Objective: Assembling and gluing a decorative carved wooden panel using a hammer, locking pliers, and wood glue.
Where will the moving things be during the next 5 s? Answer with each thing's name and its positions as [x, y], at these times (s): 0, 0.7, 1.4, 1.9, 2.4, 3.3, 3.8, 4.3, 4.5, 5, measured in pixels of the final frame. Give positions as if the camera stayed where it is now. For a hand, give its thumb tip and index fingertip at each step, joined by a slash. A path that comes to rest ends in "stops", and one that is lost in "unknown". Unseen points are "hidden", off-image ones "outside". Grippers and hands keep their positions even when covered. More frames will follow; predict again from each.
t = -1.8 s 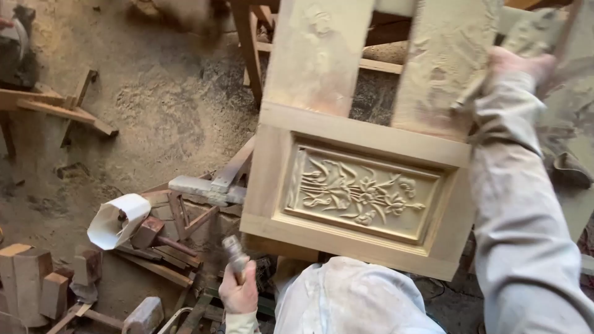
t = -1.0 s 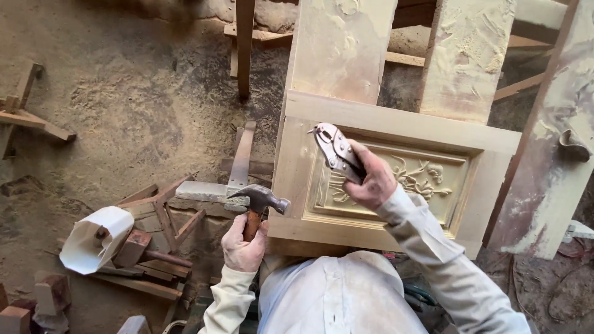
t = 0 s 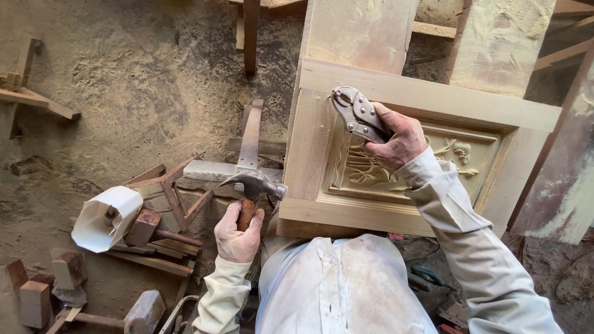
claw hammer with orange wooden handle: [249, 204] [303, 124] [243, 149] [194, 189] [205, 185] [216, 188] [220, 190] [223, 187] [237, 170] [283, 116]
metal locking pliers: [362, 118] [360, 121] [393, 101] [292, 179] [327, 111] [356, 107] [354, 107] [354, 109] [353, 110] [349, 111]
left hand: [258, 213]/[250, 208] [299, 130]/[312, 110] [254, 169]/[252, 151] [209, 205]/[183, 193] [220, 202]/[192, 186] [227, 204]/[204, 186] [229, 203]/[203, 185] [232, 200]/[207, 182] [244, 188]/[229, 169] [276, 127]/[299, 107]
right hand: [364, 141]/[365, 103] [364, 143]/[368, 101] [378, 129]/[385, 91] [316, 168]/[305, 162] [331, 109]/[325, 91] [369, 131]/[360, 97] [366, 131]/[361, 97] stops

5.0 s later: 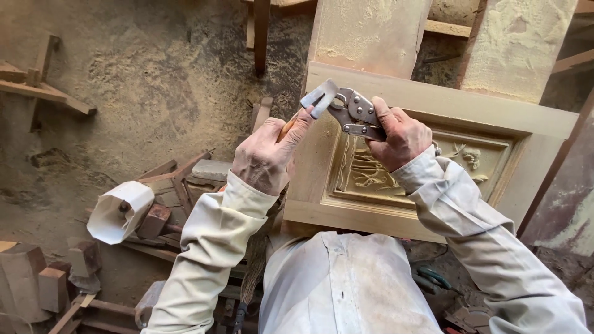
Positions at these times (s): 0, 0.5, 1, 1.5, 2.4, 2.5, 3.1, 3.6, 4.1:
claw hammer with orange wooden handle: [292, 123] [287, 149] [251, 172] [257, 163] [222, 193] [230, 207] [248, 239] [246, 249] [245, 251]
metal locking pliers: [359, 116] [365, 111] [353, 113] [354, 115] [376, 169] [353, 204] [334, 204] stops
left hand: [285, 135]/[308, 115] [284, 156]/[301, 150] [253, 183]/[238, 162] [257, 177]/[254, 156] [233, 208]/[211, 189] [239, 218]/[220, 202] [253, 252]/[239, 235] [253, 260]/[235, 244] [250, 262]/[233, 246]
right hand: [371, 135]/[374, 101] [374, 135]/[378, 98] [360, 136]/[366, 99] [365, 136]/[370, 100] [376, 190]/[383, 153] [362, 223]/[360, 183] [340, 224]/[340, 187] stops

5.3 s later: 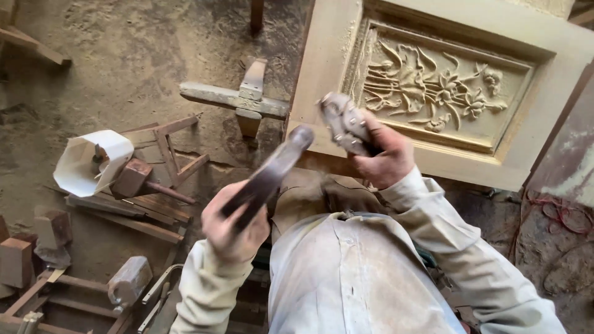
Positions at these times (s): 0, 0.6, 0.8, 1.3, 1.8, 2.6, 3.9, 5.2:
claw hammer with orange wooden handle: [260, 188] [242, 174] [244, 173] [246, 171] [247, 171] [250, 171] [297, 157] [246, 168]
metal locking pliers: [349, 127] [354, 136] [355, 137] [355, 138] [355, 139] [355, 139] [351, 142] [345, 137]
left hand: [252, 194]/[258, 184] [246, 191]/[231, 173] [247, 189]/[233, 170] [247, 187]/[234, 169] [248, 187]/[236, 168] [252, 186]/[241, 167] [291, 168]/[312, 152] [250, 183]/[236, 164]
right hand: [353, 152]/[361, 108] [353, 158]/[357, 120] [355, 158]/[359, 120] [354, 164]/[361, 124] [354, 163]/[361, 123] [358, 163]/[364, 124] [356, 161]/[365, 125] [345, 158]/[347, 119]

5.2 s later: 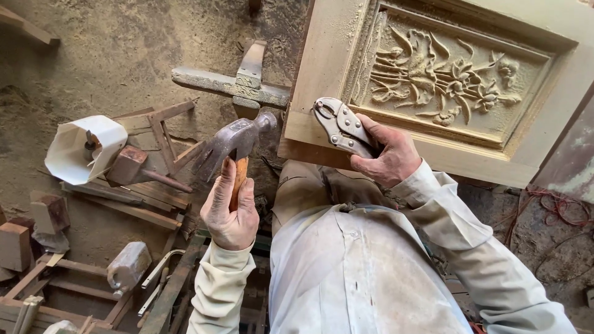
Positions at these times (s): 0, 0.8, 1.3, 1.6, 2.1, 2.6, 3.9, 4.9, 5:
claw hammer with orange wooden handle: [240, 164] [291, 157] [285, 152] [252, 154] [285, 149] [260, 151] [232, 143] [269, 146] [281, 150]
metal locking pliers: [345, 130] [343, 134] [344, 133] [420, 103] [457, 144] [362, 138] [349, 134] [340, 141] [339, 142]
left hand: [246, 180]/[230, 161] [280, 167]/[295, 155] [270, 166]/[290, 154] [258, 171]/[251, 152] [281, 163]/[290, 153] [260, 172]/[255, 148] [231, 158]/[230, 136] [263, 162]/[277, 146] [267, 163]/[285, 146]
right hand: [345, 152]/[348, 110] [347, 159]/[354, 116] [347, 160]/[355, 118] [399, 145]/[405, 104] [437, 166]/[454, 133] [366, 162]/[370, 123] [344, 158]/[353, 119] [341, 169]/[354, 130] [340, 170]/[354, 131]

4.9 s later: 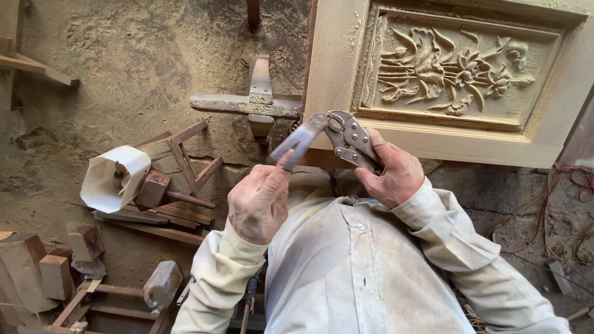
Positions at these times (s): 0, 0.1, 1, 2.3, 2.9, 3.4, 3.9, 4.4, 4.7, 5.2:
claw hammer with orange wooden handle: [289, 159] [299, 160] [272, 153] [474, 153] [464, 156] [435, 122] [411, 96] stops
metal locking pliers: [354, 143] [353, 145] [381, 138] [536, 172] [536, 175] [585, 137] [555, 127] [562, 120] outside outside
left hand: [284, 174]/[296, 157] [288, 175]/[304, 157] [276, 171]/[289, 161] [464, 173]/[480, 157] [457, 175]/[470, 159] [434, 142]/[436, 117] [420, 105]/[408, 82] [420, 103]/[409, 78] stops
right hand: [358, 170]/[367, 130] [357, 171]/[366, 131] [367, 165]/[378, 129] [533, 196]/[539, 170] [538, 199]/[542, 169] [573, 158]/[583, 136] [533, 142]/[565, 142] [539, 138]/[575, 135] [565, 146]/outside [568, 155]/[593, 162]

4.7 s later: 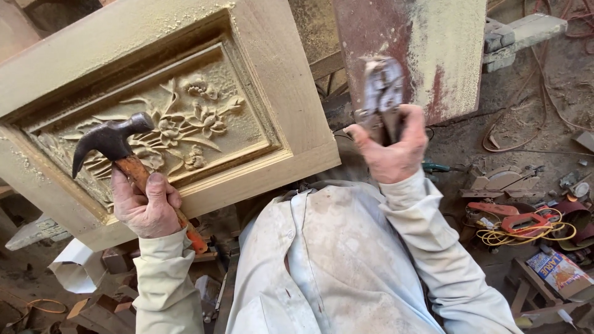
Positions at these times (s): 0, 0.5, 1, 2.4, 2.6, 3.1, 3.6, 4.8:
claw hammer with orange wooden handle: [135, 171] [134, 170] [138, 169] [145, 174] [145, 175] [144, 170] [133, 157] [33, 79]
metal locking pliers: [382, 97] [409, 102] [371, 116] [327, 52] [309, 31] outside [304, 11] [410, 26]
left hand: [154, 171]/[120, 154] [153, 170]/[120, 154] [154, 171]/[133, 156] [163, 180]/[137, 163] [162, 180]/[136, 162] [160, 175]/[134, 156] [151, 163]/[121, 144] [74, 99]/[45, 71]
right hand: [352, 126]/[389, 115] [374, 126]/[406, 121] [355, 142]/[368, 124] [290, 93]/[296, 72] [278, 78]/[279, 56] outside [277, 47]/[280, 29] [398, 59]/[419, 32]

